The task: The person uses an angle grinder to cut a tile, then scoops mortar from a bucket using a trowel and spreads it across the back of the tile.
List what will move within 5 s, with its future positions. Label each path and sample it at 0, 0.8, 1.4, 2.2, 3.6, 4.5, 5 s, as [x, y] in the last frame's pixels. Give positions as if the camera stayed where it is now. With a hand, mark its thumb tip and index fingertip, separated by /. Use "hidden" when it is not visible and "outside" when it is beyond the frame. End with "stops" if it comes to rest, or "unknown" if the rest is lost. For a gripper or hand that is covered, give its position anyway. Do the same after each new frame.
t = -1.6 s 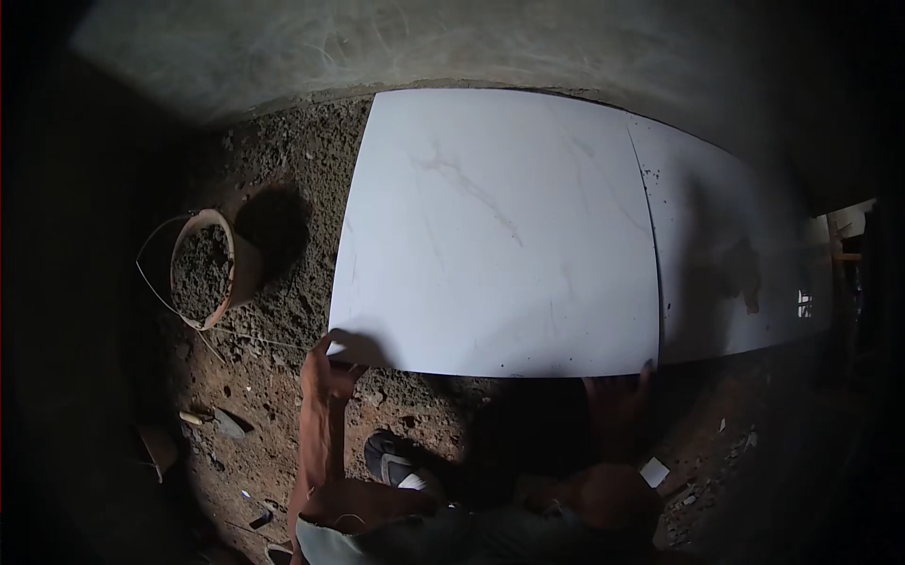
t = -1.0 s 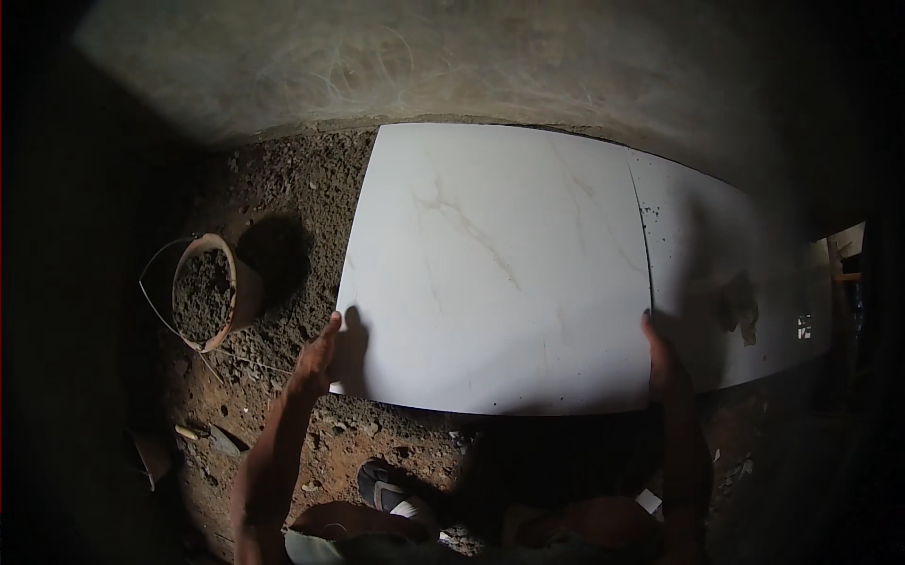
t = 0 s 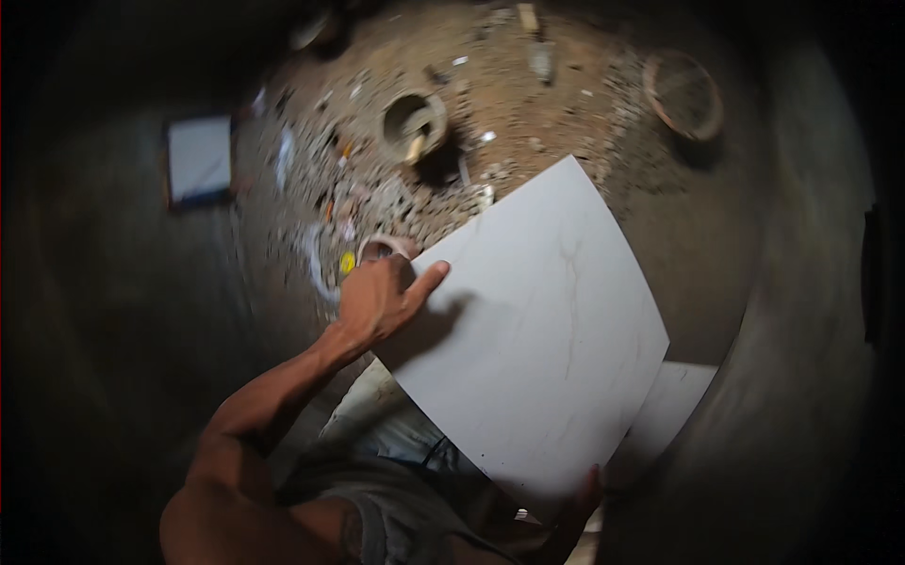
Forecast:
large white marble-patterned tile: [530, 339] [404, 352] [306, 357] [296, 341] [322, 310] [319, 302] [319, 302]
left hand: [432, 266]/[396, 278] [314, 386]/[319, 390] [281, 431]/[296, 439] [262, 362]/[269, 371] [277, 309]/[276, 309] [362, 367]/[364, 365] [318, 341]/[318, 336]
right hand: [594, 470]/[588, 464] [520, 402]/[535, 415] [336, 345]/[382, 359] [334, 366]/[341, 370] [347, 357]/[354, 360] [341, 339]/[346, 339] [350, 286]/[357, 274]

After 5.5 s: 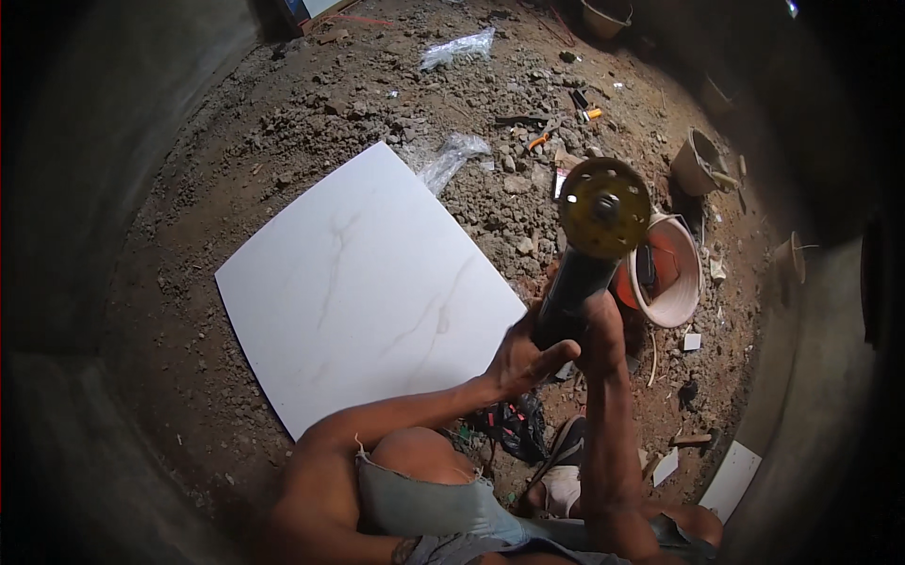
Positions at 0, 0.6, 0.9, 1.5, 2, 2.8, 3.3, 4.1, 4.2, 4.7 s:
teal angle grinder with yellow disc: [583, 268] [543, 266] [539, 270] [481, 266] [476, 212] [392, 164] [386, 158] stops
left hand: [573, 340]/[561, 321] [538, 356]/[538, 317] [535, 362]/[536, 323] [497, 358]/[496, 330] [395, 302]/[381, 296] [345, 286]/[320, 262] [345, 287]/[321, 263] unknown
right hand: [598, 281]/[577, 268] [582, 256]/[531, 253] [579, 259]/[527, 255] [515, 253]/[473, 261] [461, 245]/[468, 239] [394, 206]/[413, 181] [388, 197]/[408, 175] stops

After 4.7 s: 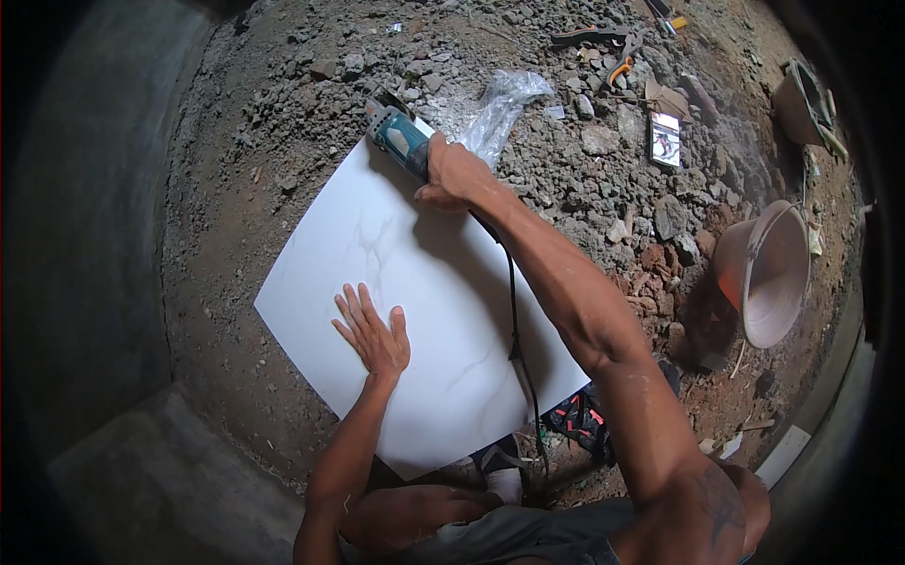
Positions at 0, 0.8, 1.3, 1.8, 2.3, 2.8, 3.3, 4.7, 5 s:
teal angle grinder with yellow disc: [404, 141] [415, 150] [417, 153] [416, 154] [420, 157] [427, 162] [429, 165] [436, 173] [439, 175]
right hand: [424, 191]/[445, 150] [435, 201]/[456, 159] [438, 204]/[460, 164] [442, 205]/[458, 165] [447, 213]/[463, 172] [450, 215]/[469, 174] [452, 220]/[471, 178] [461, 228]/[480, 187] [464, 230]/[483, 189]

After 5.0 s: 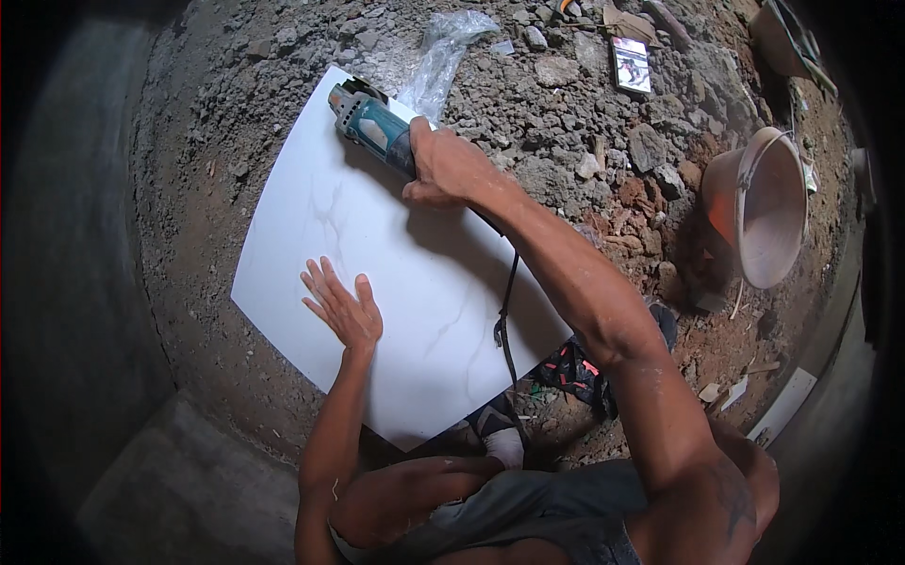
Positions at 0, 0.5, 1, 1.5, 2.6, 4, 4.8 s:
teal angle grinder with yellow disc: [380, 131] [383, 131] [384, 135] [390, 138] [401, 146] [413, 155] [421, 159]
right hand: [416, 184]/[431, 139] [416, 184]/[434, 139] [424, 192]/[434, 143] [425, 192]/[441, 148] [438, 203]/[450, 157] [452, 212]/[463, 163] [455, 218]/[471, 171]

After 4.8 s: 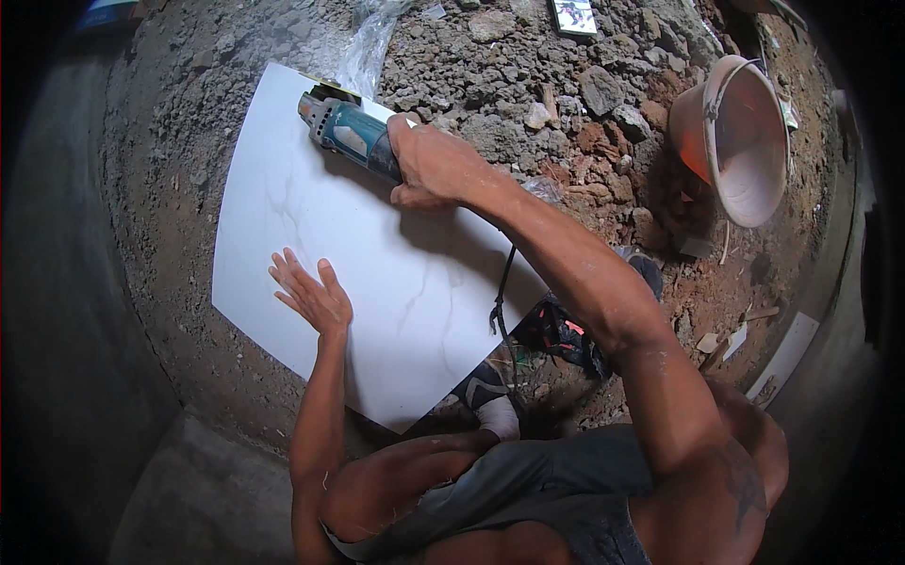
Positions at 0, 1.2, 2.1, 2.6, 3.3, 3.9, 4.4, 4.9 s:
teal angle grinder with yellow disc: [359, 136] [368, 140] [378, 145] [381, 147] [388, 150] [388, 152] [404, 157] [382, 239]
right hand: [401, 188]/[413, 139] [415, 193]/[421, 144] [421, 198]/[425, 143] [428, 200]/[434, 150] [432, 207]/[440, 154] [434, 209]/[440, 153] [444, 213]/[454, 158] [413, 297]/[438, 245]

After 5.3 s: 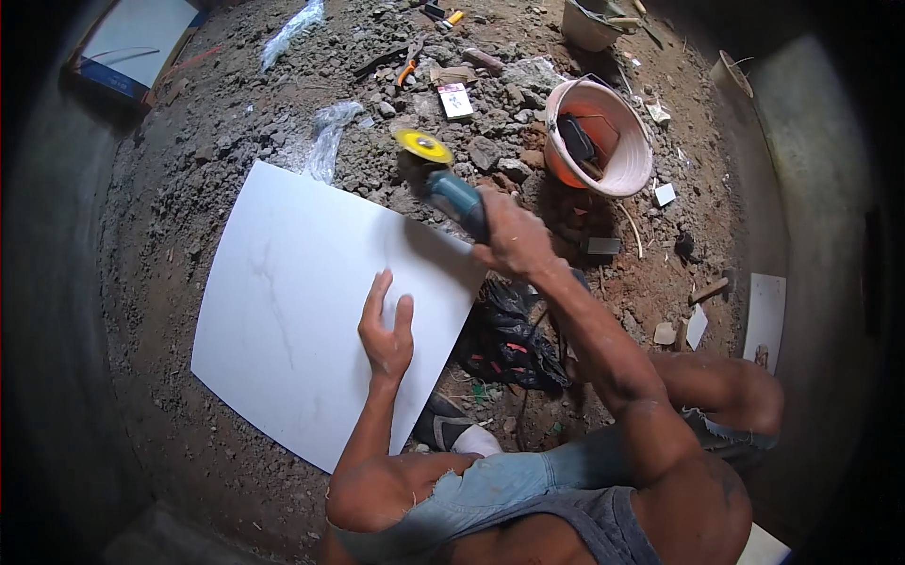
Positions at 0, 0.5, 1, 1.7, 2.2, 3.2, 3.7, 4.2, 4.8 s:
large white marble-patterned tile: [328, 311] [328, 311] [330, 315] [305, 327] [218, 336] hidden [586, 354] [607, 186] [574, 168]
teal angle grinder with yellow disc: [455, 198] [491, 199] [497, 204] [497, 204] [497, 204] hidden hidden hidden hidden
left hand: [405, 295]/[389, 274] [348, 374]/[336, 365] [304, 445]/[304, 453] [269, 456]/[290, 451] [224, 502]/[230, 489] [232, 449]/[274, 431] [260, 554]/[309, 547] [492, 222]/[475, 262] [491, 193]/[468, 215]
right hand: [480, 241]/[487, 189] [505, 233]/[518, 186] [427, 248]/[452, 233] [341, 327]/[339, 292] [168, 437]/[164, 373] unknown

